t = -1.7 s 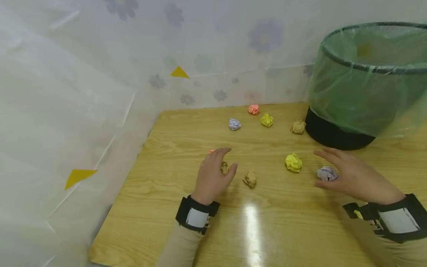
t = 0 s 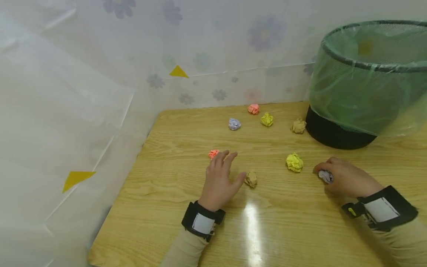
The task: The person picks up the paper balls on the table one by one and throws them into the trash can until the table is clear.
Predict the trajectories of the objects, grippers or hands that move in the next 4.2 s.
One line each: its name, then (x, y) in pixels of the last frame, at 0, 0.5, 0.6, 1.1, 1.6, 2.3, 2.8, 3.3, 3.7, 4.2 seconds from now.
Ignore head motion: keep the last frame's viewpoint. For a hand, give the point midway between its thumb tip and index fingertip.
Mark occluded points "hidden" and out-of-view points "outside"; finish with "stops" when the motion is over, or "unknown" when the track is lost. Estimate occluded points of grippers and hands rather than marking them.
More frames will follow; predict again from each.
pale purple-gray crumpled paper ball: (326, 176) (326, 175) (327, 173) (332, 164) (337, 158) (350, 143) (361, 132) (376, 115) (392, 91) (417, 50)
left hand: (243, 164) (245, 166) (246, 167) (249, 167) (253, 165) (264, 162) (271, 158) unknown
right hand: (321, 180) (321, 177) (322, 174) (326, 165) (330, 157) (340, 144) (351, 134) (363, 118) (380, 92) (396, 45)

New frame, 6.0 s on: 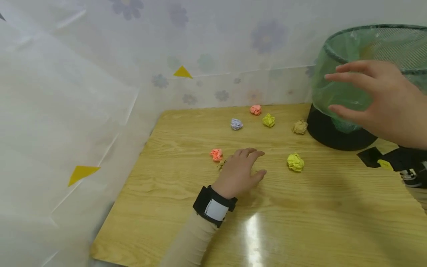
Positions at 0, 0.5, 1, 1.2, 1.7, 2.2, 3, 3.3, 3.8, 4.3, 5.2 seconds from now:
yellow crumpled paper ball: (295, 162) (295, 162) (295, 162) (295, 162) (295, 162) (293, 163) (293, 164) (295, 165) (302, 161) (312, 154) (327, 141)
left hand: (267, 163) (258, 163) (256, 166) (257, 166) (257, 167) (259, 168) (259, 169) (260, 170) (260, 171) (264, 167) (274, 161)
right hand: (328, 92) (312, 128) (301, 149) (298, 155) (294, 163) (290, 166) (291, 169) (294, 171) (299, 167) (307, 160) (320, 147)

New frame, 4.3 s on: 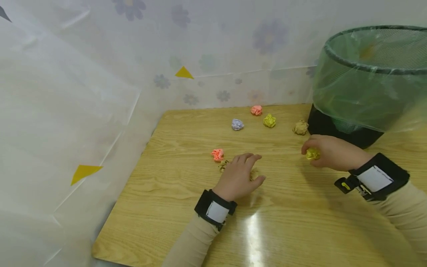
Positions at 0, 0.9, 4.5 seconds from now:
yellow crumpled paper ball: (312, 154) (328, 141) (359, 127)
left hand: (265, 167) (275, 160) (264, 152)
right hand: (308, 160) (321, 147) unknown

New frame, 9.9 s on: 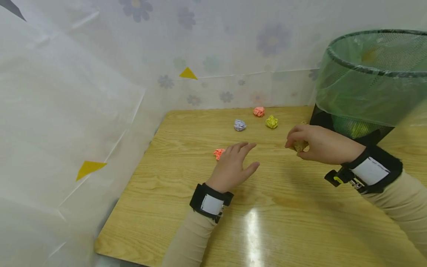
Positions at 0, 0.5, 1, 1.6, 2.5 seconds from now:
tan crumpled paper ball: (300, 145) (309, 137) (315, 130) (326, 120) hidden
left hand: (259, 154) (264, 151) (269, 147) (277, 142) unknown
right hand: (294, 153) (303, 145) (308, 139) (319, 130) unknown

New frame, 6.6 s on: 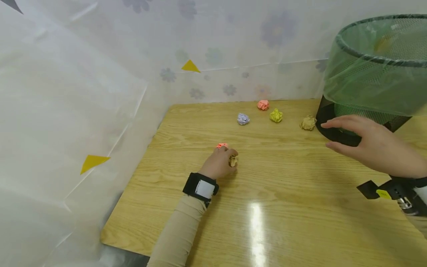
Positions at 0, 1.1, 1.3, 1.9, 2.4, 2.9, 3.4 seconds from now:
tan crumpled paper ball with dark markings: (233, 161) (235, 160) (237, 161) (239, 158) (246, 149) (253, 141) (265, 133)
left hand: (239, 162) (241, 161) (243, 161) (246, 157) (254, 149) (261, 142) (274, 134)
right hand: (328, 136) (319, 151) (314, 156) (313, 156) (322, 149) (333, 146) (347, 146)

